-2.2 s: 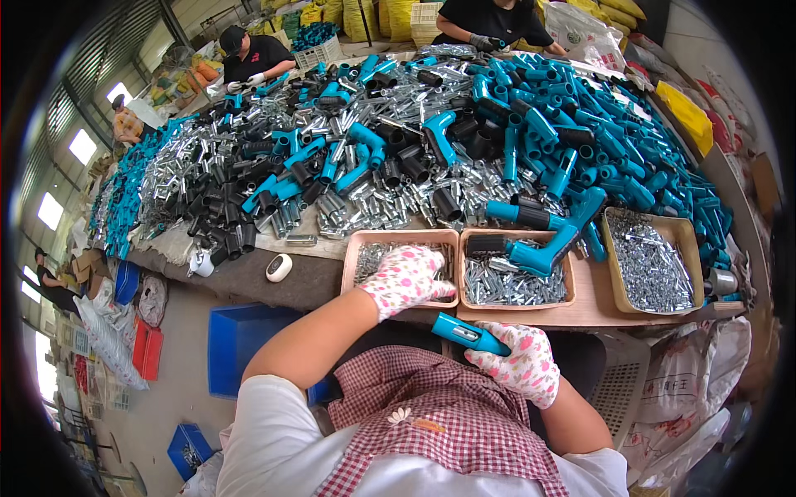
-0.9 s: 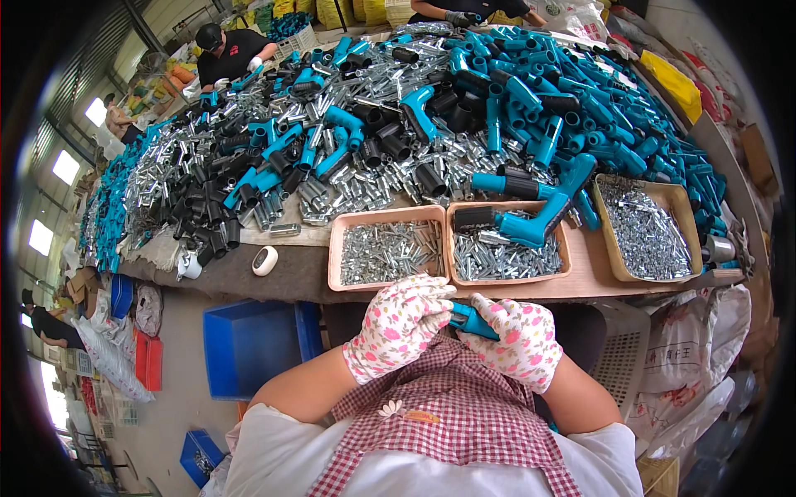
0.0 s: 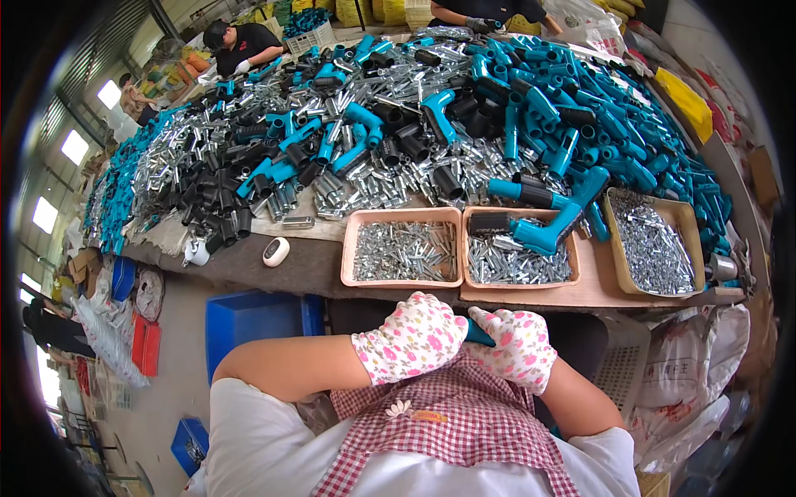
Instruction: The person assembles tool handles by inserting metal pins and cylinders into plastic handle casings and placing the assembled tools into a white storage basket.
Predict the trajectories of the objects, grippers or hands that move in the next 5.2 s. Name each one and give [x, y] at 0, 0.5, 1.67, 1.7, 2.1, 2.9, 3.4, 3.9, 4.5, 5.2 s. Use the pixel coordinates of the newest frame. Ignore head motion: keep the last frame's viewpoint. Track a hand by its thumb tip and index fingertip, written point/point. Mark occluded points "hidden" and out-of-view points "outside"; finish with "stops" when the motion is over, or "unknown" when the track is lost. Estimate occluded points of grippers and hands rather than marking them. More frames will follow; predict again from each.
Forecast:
teal tube casing with metal cylinder: [478, 332] [486, 321] [486, 330] [485, 331] [487, 337] [471, 342] [467, 326] [480, 291] [436, 331] [394, 381]
left hand: [447, 338]/[437, 331] [465, 318]/[463, 307] [458, 332]/[459, 318] [458, 331]/[458, 319] [454, 340]/[459, 327] [455, 361]/[469, 294] [443, 340]/[446, 242] [475, 234]/[445, 197] [494, 280]/[491, 244] [452, 279]/[422, 298]
right hand: [467, 350]/[477, 310] [475, 341]/[480, 302] [475, 347]/[486, 303] [474, 347]/[487, 304] [474, 351]/[487, 309] [490, 362]/[489, 322] [483, 357]/[480, 324] [440, 325]/[461, 298] [431, 358]/[439, 336] [410, 395]/[400, 382]

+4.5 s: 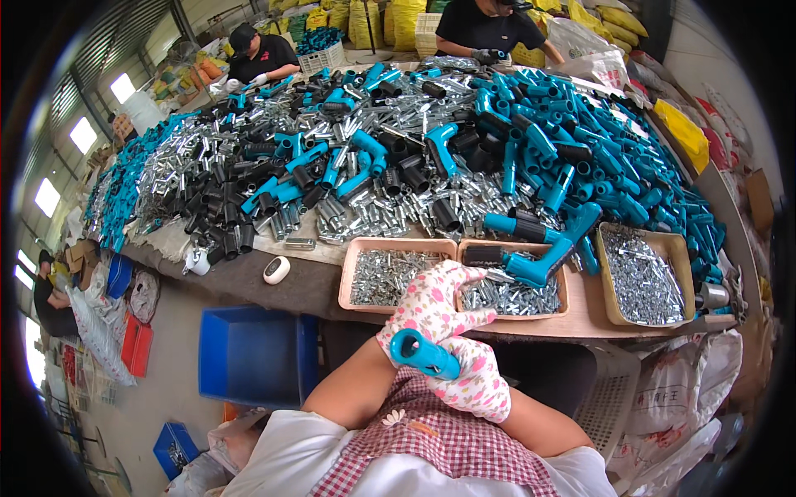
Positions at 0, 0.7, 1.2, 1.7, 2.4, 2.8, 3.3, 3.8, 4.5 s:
teal tube casing with metal cylinder: [428, 355] [385, 401] [430, 376] [449, 364] [479, 342] [508, 315] [520, 244] [500, 250] [500, 249]
left hand: [486, 309]/[485, 275] [446, 307]/[416, 323] [344, 268]/[344, 245] [353, 288]/[358, 278] [372, 301]/[385, 279] [372, 285]/[378, 281] [378, 295]/[384, 280] [369, 258]/[373, 253] [357, 264]/[356, 262]
right hand: [422, 380]/[430, 360] [400, 415]/[391, 402] [423, 408]/[427, 389] [436, 400]/[440, 380] [461, 384]/[466, 360] [483, 357]/[487, 336] [499, 289]/[505, 265] [486, 290]/[490, 270] [486, 291]/[490, 269]

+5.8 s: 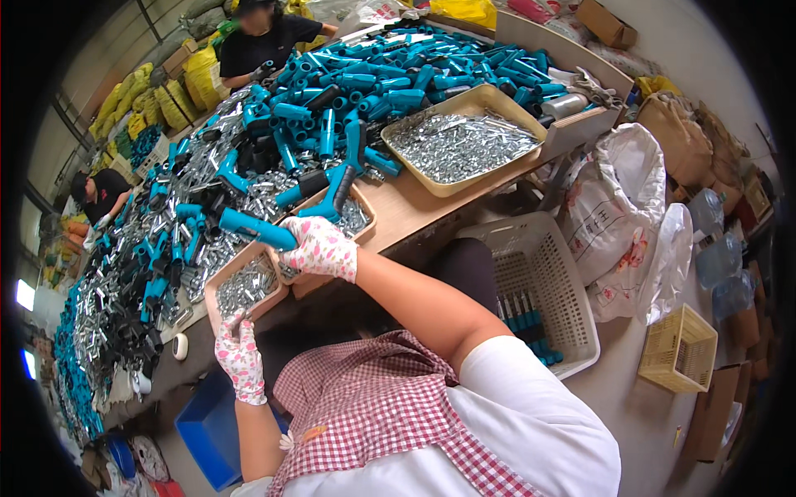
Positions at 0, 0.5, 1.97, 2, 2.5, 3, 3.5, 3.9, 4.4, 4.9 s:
teal tube casing with metal cylinder: [260, 230] [272, 215] [303, 210] [305, 210] [295, 221] [292, 214] [303, 293] [288, 298] [293, 313] [292, 303]
left hand: [244, 321]/[238, 310] [254, 369]/[268, 371] [303, 342]/[308, 345] [304, 339]/[309, 343] [265, 328]/[269, 323] [228, 338]/[214, 321] [241, 307]/[238, 306] [232, 300]/[225, 300] [275, 314]/[267, 301] [273, 315]/[267, 289]
right hand: [281, 256]/[279, 241] [287, 248]/[288, 232] [308, 243]/[305, 225] [313, 241]/[309, 223] [303, 254]/[303, 239] [296, 251]/[295, 231] [323, 321]/[315, 295] [312, 317]/[303, 288] [314, 324]/[292, 293] [309, 314]/[288, 283]

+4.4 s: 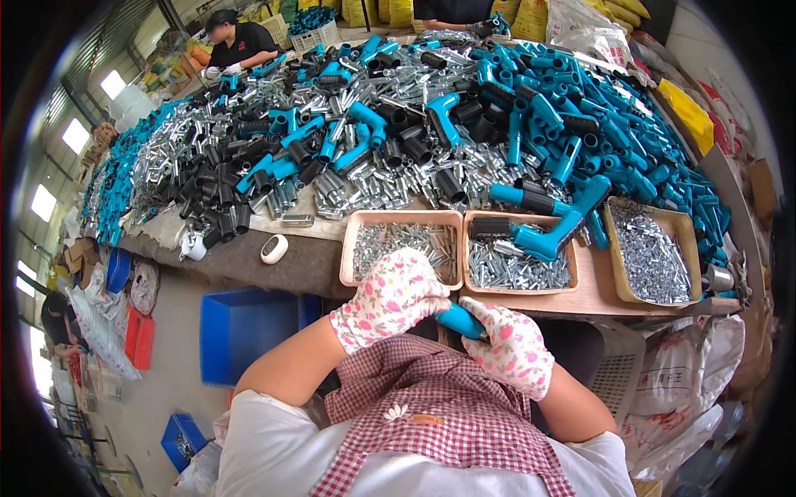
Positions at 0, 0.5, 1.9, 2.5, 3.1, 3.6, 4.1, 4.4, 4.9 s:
teal tube casing with metal cylinder: [460, 321] [468, 313] [461, 339] [462, 337] [461, 355] [469, 323] [468, 311] [461, 312] [462, 325]
left hand: [443, 311]/[445, 295] [439, 310]/[461, 289] [435, 338]/[453, 306] [434, 340]/[447, 318] [424, 355]/[444, 338] [397, 268]/[396, 219] [384, 254]/[379, 246] [423, 289]/[435, 273] [444, 329]/[467, 315]
right hand: [470, 342]/[466, 298] [472, 331]/[472, 288] [478, 361]/[468, 318] [481, 357]/[470, 315] [473, 377]/[460, 331] [481, 363]/[481, 301] [479, 346]/[467, 298] [483, 334]/[455, 304] [480, 342]/[447, 312]

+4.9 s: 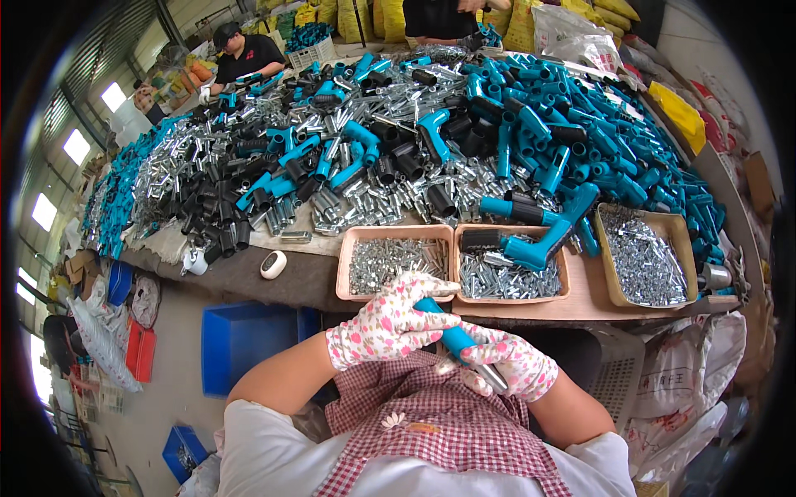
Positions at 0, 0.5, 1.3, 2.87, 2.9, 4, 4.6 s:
teal tube casing with metal cylinder: [453, 334] [452, 348] [441, 313] [420, 276] [420, 275] [386, 285] [438, 334]
teal pistol-grip handle with black sleeve: [529, 253] [529, 253] [529, 253] [493, 369] [492, 370] [452, 344] [437, 385]
left hand: [436, 339]/[458, 324] [436, 354]/[462, 308] [428, 345]/[425, 319] [445, 305]/[474, 269] [443, 297]/[473, 264] [373, 258]/[388, 267] [421, 355]/[454, 355]
right hand: [470, 350]/[439, 322] [465, 374]/[450, 328] [501, 267]/[522, 204] [494, 314]/[440, 344] [495, 311]/[436, 343] [461, 362]/[457, 326] [447, 408]/[416, 383]

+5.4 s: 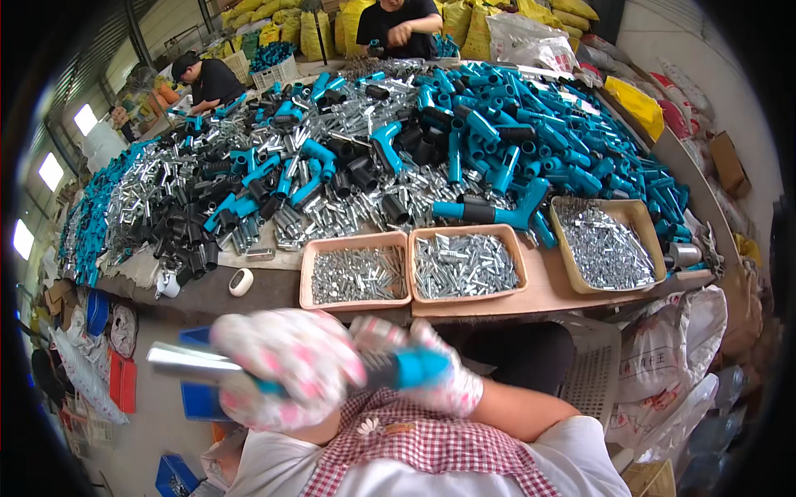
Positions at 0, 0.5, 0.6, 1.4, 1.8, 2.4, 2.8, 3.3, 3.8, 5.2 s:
teal tube casing with metal cylinder: [261, 373] [319, 403] [281, 354] [385, 332] [402, 356] [407, 361] [412, 373] [400, 400] [408, 377] [413, 381]
teal pistol-grip handle with black sleeve: [410, 368] [426, 393] [393, 324] [326, 396] [328, 388] [307, 367] [316, 372] [331, 414] [318, 376] [323, 380]
small metal pin: hidden hidden hidden hidden hidden [458, 350] [457, 364] [455, 383] [462, 370] [462, 376]
left hand: [257, 388]/[267, 371] [358, 444]/[369, 425] [319, 366]/[326, 356] [407, 339]/[413, 320] [425, 369]/[422, 366] [417, 374]/[410, 338] [431, 385]/[416, 369] [424, 399]/[429, 414] [428, 390]/[420, 364] [432, 392]/[420, 372]
right hand: [419, 320]/[369, 329] [419, 322]/[372, 325] [431, 314]/[382, 326] [453, 260]/[451, 243] [453, 348]/[433, 338] [453, 370]/[445, 342] [456, 373]/[448, 356] [464, 393]/[429, 370] [461, 389]/[455, 336] [461, 388]/[459, 372]

